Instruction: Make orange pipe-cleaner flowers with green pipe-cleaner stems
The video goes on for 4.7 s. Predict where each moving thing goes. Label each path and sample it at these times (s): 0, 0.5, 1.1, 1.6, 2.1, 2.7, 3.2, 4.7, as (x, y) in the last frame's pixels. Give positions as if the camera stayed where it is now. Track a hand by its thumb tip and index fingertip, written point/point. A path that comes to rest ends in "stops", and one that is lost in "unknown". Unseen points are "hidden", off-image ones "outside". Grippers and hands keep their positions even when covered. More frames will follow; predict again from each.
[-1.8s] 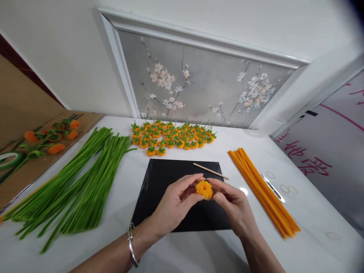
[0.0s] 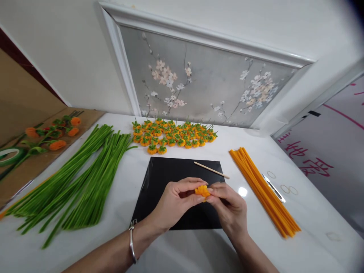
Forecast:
orange pipe-cleaner flower with green stem: (202, 191) (203, 188) (203, 189) (204, 187) (201, 185) (206, 188) (209, 187) (200, 191)
left hand: (205, 198)/(209, 188) (203, 194)/(201, 182) (202, 193)/(209, 177) (200, 192)/(210, 178) (200, 190)/(204, 173) (204, 193)/(206, 173) (206, 203)/(203, 172) (199, 190)/(209, 184)
right hand: (208, 196)/(206, 195) (210, 196)/(211, 179) (206, 195)/(200, 185) (210, 194)/(207, 182) (208, 192)/(205, 185) (212, 193)/(213, 176) (211, 187)/(208, 188) (203, 190)/(199, 187)

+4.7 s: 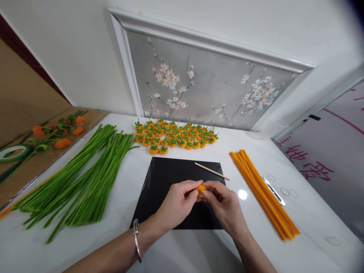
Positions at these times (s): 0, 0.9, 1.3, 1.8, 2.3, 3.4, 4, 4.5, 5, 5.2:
orange pipe-cleaner flower with green stem: (201, 190) (200, 190) (199, 188) (201, 188) (199, 182) (208, 185) (199, 183) (190, 186) (200, 198) (205, 193)
left hand: (200, 190)/(209, 184) (198, 189)/(205, 188) (198, 194)/(203, 187) (200, 192)/(203, 183) (200, 188)/(196, 171) (204, 199)/(201, 171) (200, 192)/(197, 169) (195, 192)/(199, 182) (196, 208)/(200, 185) (198, 203)/(203, 191)
right hand: (203, 190)/(200, 186) (207, 189)/(200, 183) (205, 191)/(200, 188) (207, 186)/(204, 186) (207, 188)/(204, 175) (208, 185)/(204, 187) (198, 187)/(195, 184) (203, 191)/(199, 185) (201, 203)/(201, 191) (205, 200)/(207, 187)

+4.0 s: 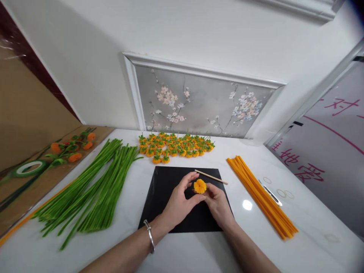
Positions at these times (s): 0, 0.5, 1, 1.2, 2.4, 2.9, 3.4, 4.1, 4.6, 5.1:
orange pipe-cleaner flower with green stem: (200, 187) (192, 192) (199, 204) (203, 199) (201, 206) (205, 203) (195, 192) (200, 192) (202, 193) (197, 190)
left hand: (202, 194)/(197, 174) (196, 195)/(200, 186) (198, 210)/(201, 188) (200, 205)/(204, 193) (205, 209)/(208, 196) (206, 207)/(209, 195) (202, 200)/(199, 180) (205, 201)/(202, 183) (202, 199)/(203, 181) (201, 196)/(203, 187)
right hand: (199, 191)/(197, 188) (204, 194)/(200, 189) (203, 206)/(203, 195) (207, 204)/(209, 192) unknown

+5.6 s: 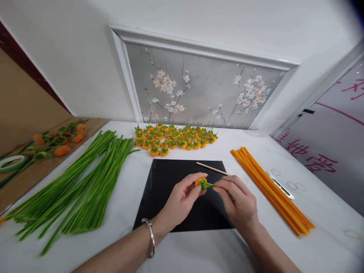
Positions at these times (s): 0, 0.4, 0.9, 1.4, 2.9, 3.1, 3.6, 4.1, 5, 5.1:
orange pipe-cleaner flower with green stem: (202, 184) (202, 191) (203, 194) (182, 158) (169, 155) stops
orange pipe-cleaner flower with green stem: hidden hidden hidden hidden (201, 139) (198, 141) (194, 149) (179, 165) (174, 166) (174, 167)
left hand: (203, 186)/(208, 178) (202, 191)/(209, 185) (205, 190)/(210, 188) (203, 189)/(205, 189) (197, 184)/(203, 184) (197, 185)/(203, 184) (196, 182)/(200, 180) (179, 171)/(178, 157) (178, 171)/(176, 159) (178, 171)/(178, 160)
right hand: (219, 185)/(214, 188) (213, 197)/(207, 201) (217, 191)/(210, 193) (184, 147)/(186, 152) (196, 147)/(204, 143) (195, 148)/(202, 147) (193, 153)/(199, 153) (180, 161)/(183, 162) (176, 165)/(175, 163) (176, 166)/(175, 163)

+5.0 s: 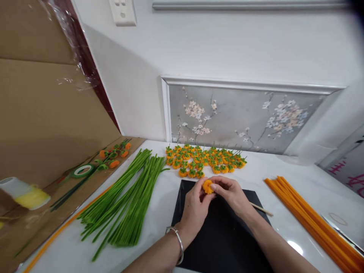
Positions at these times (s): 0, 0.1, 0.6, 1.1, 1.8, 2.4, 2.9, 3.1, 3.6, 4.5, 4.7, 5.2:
orange pipe-cleaner flower with green stem: (208, 187) (208, 187) (202, 182) (209, 174) stops
orange pipe-cleaner flower with green stem: hidden hidden hidden hidden hidden hidden (220, 175) (237, 188) (236, 198) (240, 202) (244, 198) (243, 207)
left hand: (211, 192)/(209, 179) (212, 192)/(211, 180) (208, 186)/(204, 177) (206, 188)/(205, 178) (205, 188)/(206, 182) (208, 192)/(209, 183) (210, 188)/(203, 173) (234, 207)/(224, 180) (234, 203)/(238, 186) (239, 210)/(235, 185) (239, 206)/(238, 187) (240, 200)/(242, 199)
right hand: (211, 186)/(208, 182) (211, 187)/(208, 183) (209, 188)/(207, 187) (217, 173)/(213, 177) (186, 150)/(185, 147) (185, 152)/(186, 147) (215, 173)/(215, 171) (227, 187)/(227, 184) (253, 198)/(248, 207) (250, 205)/(240, 197) (250, 201)/(245, 197) (253, 207)/(247, 207)

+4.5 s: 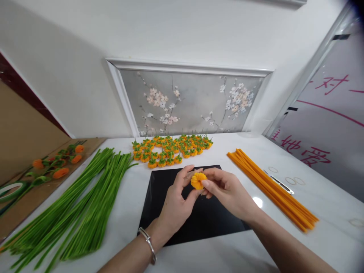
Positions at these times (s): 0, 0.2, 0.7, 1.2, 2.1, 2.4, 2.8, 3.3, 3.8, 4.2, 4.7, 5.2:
orange pipe-cleaner flower with green stem: (198, 180) (201, 176) (200, 184) (204, 192) (203, 191) (203, 190) (198, 183) (191, 174) (194, 166) hidden hidden hidden
left hand: (199, 188)/(194, 167) (198, 184)/(195, 168) (197, 179)/(200, 177) (198, 188)/(201, 190) (203, 192)/(205, 185) (206, 195)/(206, 185) (206, 193)/(200, 173) (195, 179)/(193, 172) (194, 178)/(194, 172) (195, 185)/(197, 183) (199, 187)/(200, 193) (198, 186)/(200, 184)
right hand: (204, 180)/(199, 176) (205, 177)/(203, 175) (205, 182)/(204, 183) (209, 192)/(206, 189) (205, 192)/(205, 188) (209, 191)/(207, 188) (204, 181)/(199, 176) (205, 175)/(201, 172) (205, 173)/(203, 175) (174, 143)/(172, 144) (154, 148)/(154, 142) (173, 143)/(171, 142)

